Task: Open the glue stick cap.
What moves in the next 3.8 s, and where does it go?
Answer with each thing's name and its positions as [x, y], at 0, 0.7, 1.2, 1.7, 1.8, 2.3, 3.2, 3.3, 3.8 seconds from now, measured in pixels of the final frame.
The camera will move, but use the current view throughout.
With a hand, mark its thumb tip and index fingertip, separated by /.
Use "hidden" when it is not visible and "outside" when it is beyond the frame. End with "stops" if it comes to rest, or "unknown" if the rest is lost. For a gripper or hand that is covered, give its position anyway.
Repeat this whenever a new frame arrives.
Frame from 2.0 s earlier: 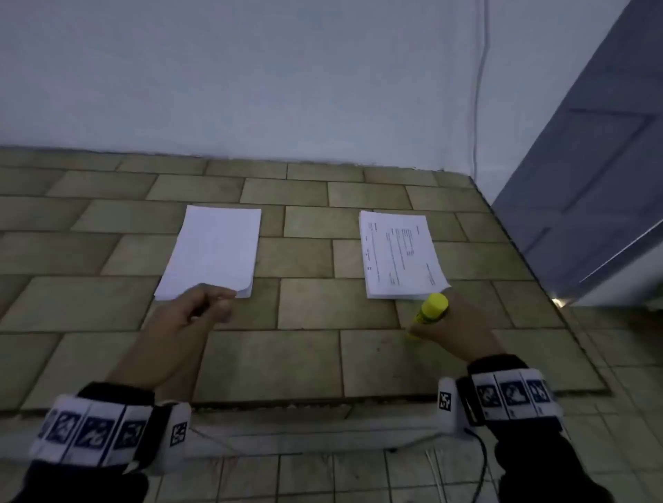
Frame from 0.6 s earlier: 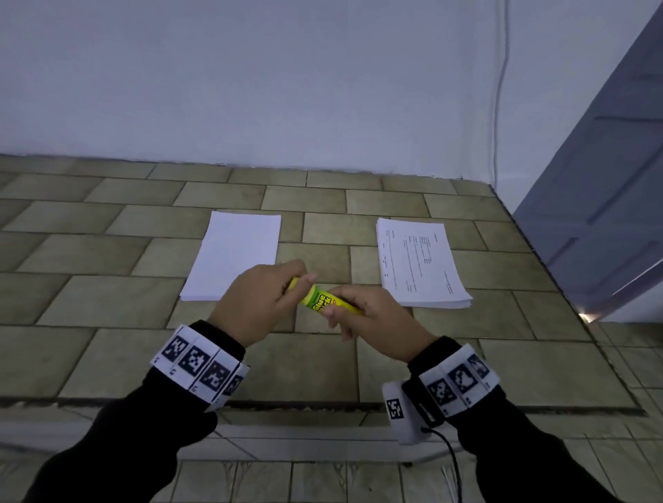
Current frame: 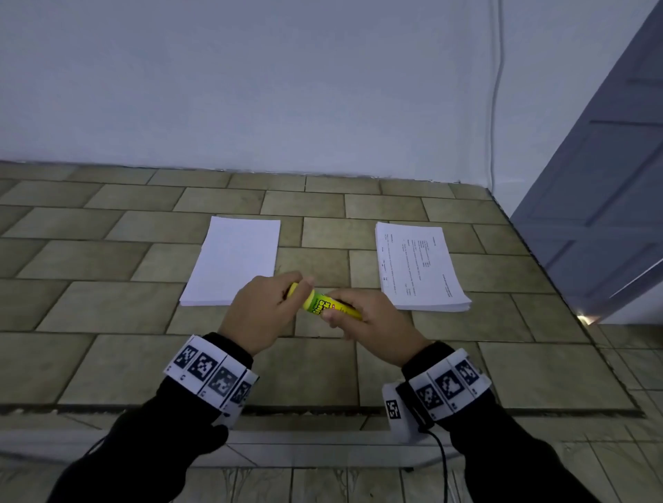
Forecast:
yellow glue stick: [327, 306] [327, 304] [333, 314] [334, 318] [337, 310] [333, 308] [325, 304] [325, 310] [320, 299]
yellow glue stick cap: [295, 290] [297, 289] [299, 294] [304, 301] [301, 291] [299, 290] [292, 290] [295, 295] [287, 285]
left hand: [308, 277]/[295, 304] [321, 269]/[301, 311] [325, 279]/[297, 309] [327, 285]/[305, 305] [328, 273]/[300, 308] [323, 276]/[300, 299] [315, 272]/[295, 305] [315, 283]/[301, 300] [310, 269]/[301, 295]
right hand: [321, 309]/[320, 309] [321, 313]/[324, 295] [325, 317]/[322, 306] [330, 319]/[321, 318] [325, 318]/[324, 303] [327, 310]/[318, 306] [320, 308]/[320, 307] [327, 306]/[320, 316] [317, 304]/[317, 304]

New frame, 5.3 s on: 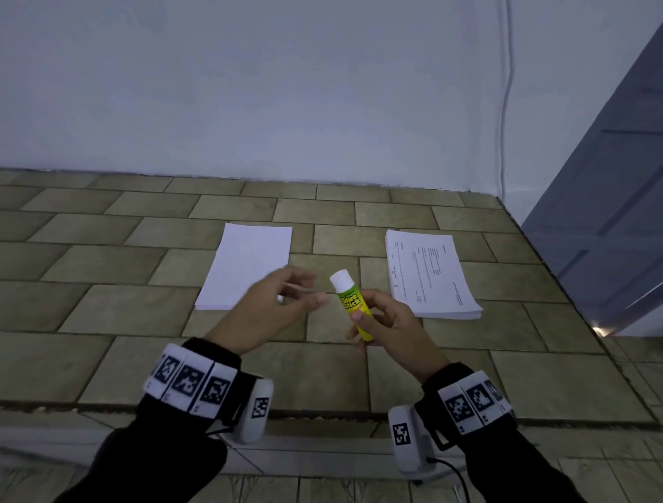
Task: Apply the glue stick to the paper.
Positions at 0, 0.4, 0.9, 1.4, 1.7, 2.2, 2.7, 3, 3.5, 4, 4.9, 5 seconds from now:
yellow glue stick: [354, 305] [336, 293] [337, 288] [337, 290] [330, 290] [328, 291] [327, 292] [324, 291] [321, 291] [321, 297] [329, 299] [327, 295]
left hand: [327, 294]/[320, 277] [332, 289]/[332, 287] [330, 282]/[330, 277] [329, 283]/[331, 278] [323, 286]/[325, 281] [320, 287]/[322, 283] [317, 288]/[319, 287] [314, 287]/[315, 286] [312, 287]/[313, 284] [314, 294]/[313, 286] [320, 296]/[320, 290] [317, 290]/[318, 286]
right hand: [351, 312]/[345, 297] [346, 325]/[356, 304] [367, 290]/[358, 297] [369, 287]/[349, 319] [359, 297]/[351, 314] [355, 297]/[347, 308] [353, 300]/[347, 308] [350, 298]/[346, 302] [348, 294]/[346, 304] [350, 295]/[337, 311] [361, 292]/[340, 322] [348, 305]/[345, 302]

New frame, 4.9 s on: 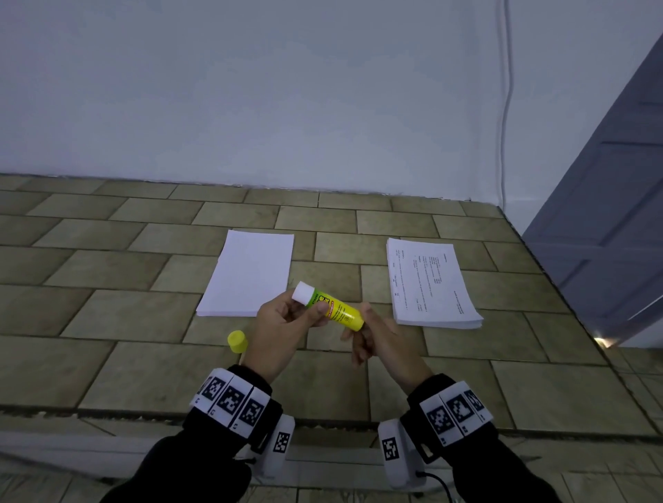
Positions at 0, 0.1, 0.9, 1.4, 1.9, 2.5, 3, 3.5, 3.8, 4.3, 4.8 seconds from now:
yellow glue stick: [329, 307] [328, 303] [321, 303] [321, 305] [324, 306] [331, 310] [360, 313] [373, 316] [396, 312] [430, 307] [376, 328]
blank white paper sheet: [250, 273] [250, 273] [250, 273] [250, 273] [250, 273] [250, 273] [250, 273] [252, 271] [266, 258] [352, 364] [336, 379]
left hand: [321, 304]/[321, 298] [318, 298]/[319, 294] [312, 297]/[314, 296] [314, 299]/[315, 297] [317, 302]/[318, 298] [326, 305]/[327, 301] [318, 267]/[303, 288] [269, 299]/[239, 289] [268, 264]/[245, 259] [310, 392]/[332, 346] [314, 378]/[295, 325]
right hand: [362, 301]/[340, 330] [349, 314]/[346, 310] [350, 304]/[340, 333] [350, 309]/[338, 327] [351, 312]/[339, 325] [349, 320]/[339, 324] [359, 315]/[355, 308] [373, 319]/[370, 310] [395, 312]/[391, 305] [426, 309]/[427, 298] [368, 336]/[381, 325]

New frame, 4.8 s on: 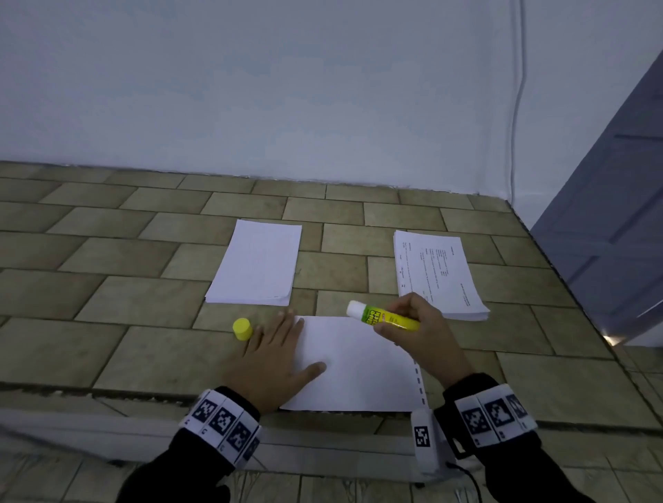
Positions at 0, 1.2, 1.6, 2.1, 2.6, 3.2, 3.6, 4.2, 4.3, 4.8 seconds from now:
yellow glue stick: [383, 317] [328, 302] [405, 306] [307, 327] [345, 331] [361, 347] [299, 368] [417, 370] [415, 365] [296, 368]
left hand: [322, 363]/[302, 313] [320, 367]/[292, 312] [319, 367]/[292, 312] [326, 373]/[299, 317] [323, 377]/[294, 313] [295, 342]/[294, 316] [295, 356]/[288, 335] [292, 344]/[292, 318] [292, 342]/[294, 318] [291, 357]/[290, 331]
right hand: [375, 325]/[389, 314] [320, 315]/[330, 306] [397, 314]/[408, 315] [300, 341]/[308, 332] [339, 343]/[345, 333] [353, 358]/[360, 351] [292, 381]/[298, 363] [403, 378]/[408, 374] [401, 374]/[405, 367] [291, 381]/[293, 362]

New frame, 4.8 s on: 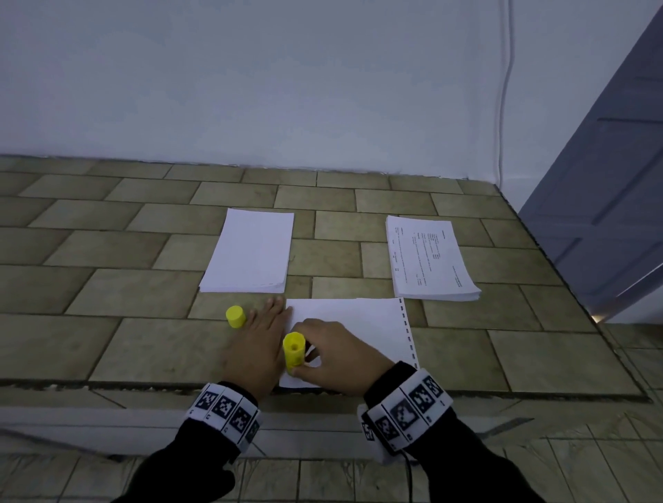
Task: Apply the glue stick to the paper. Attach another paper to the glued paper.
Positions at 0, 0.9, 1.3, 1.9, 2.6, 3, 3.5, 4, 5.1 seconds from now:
yellow glue stick: [294, 352] [349, 318] [346, 337] [363, 288] [402, 321] [394, 278] [425, 308] [480, 294] [483, 293]
left hand: [289, 342]/[286, 318] [315, 347]/[292, 302] [318, 356]/[291, 302] [317, 352]/[290, 300] [317, 352]/[290, 301] [317, 351]/[289, 302] [317, 353]/[291, 301] [316, 350]/[290, 303] [309, 343]/[287, 295]
right hand: [290, 365]/[291, 346] [341, 332]/[344, 323] [339, 353]/[341, 339] [355, 303]/[363, 296] [391, 340]/[390, 323] [387, 293]/[392, 277] [420, 313]/[426, 303] [469, 302]/[487, 293] [406, 282]/[424, 273]

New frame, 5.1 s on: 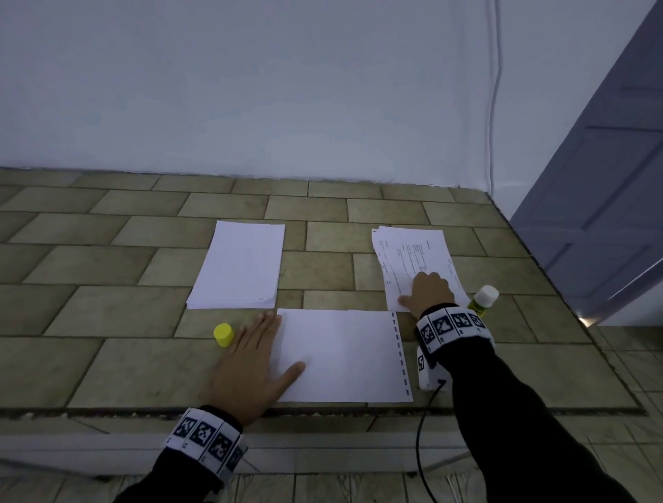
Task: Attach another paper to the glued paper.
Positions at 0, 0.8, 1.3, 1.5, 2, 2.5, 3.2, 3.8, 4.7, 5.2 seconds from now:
printed paper sheet: [416, 264] [345, 336] [344, 335] [341, 346] [338, 353] stops
left hand: [300, 363]/[277, 311] [292, 332]/[294, 307] [286, 332]/[289, 322] [287, 345]/[289, 330] [287, 354]/[288, 336] [287, 356]/[289, 338] [286, 362]/[285, 344] [301, 349]/[296, 320] [308, 346]/[301, 327] [309, 347]/[302, 327]
right hand: [399, 294]/[417, 285] [387, 347]/[383, 329] [400, 341]/[394, 331] [395, 353]/[390, 340] [394, 366]/[388, 348] [395, 367]/[389, 349] [394, 368]/[389, 349] [394, 363]/[385, 343] [369, 350]/[381, 315] [319, 370]/[329, 340]

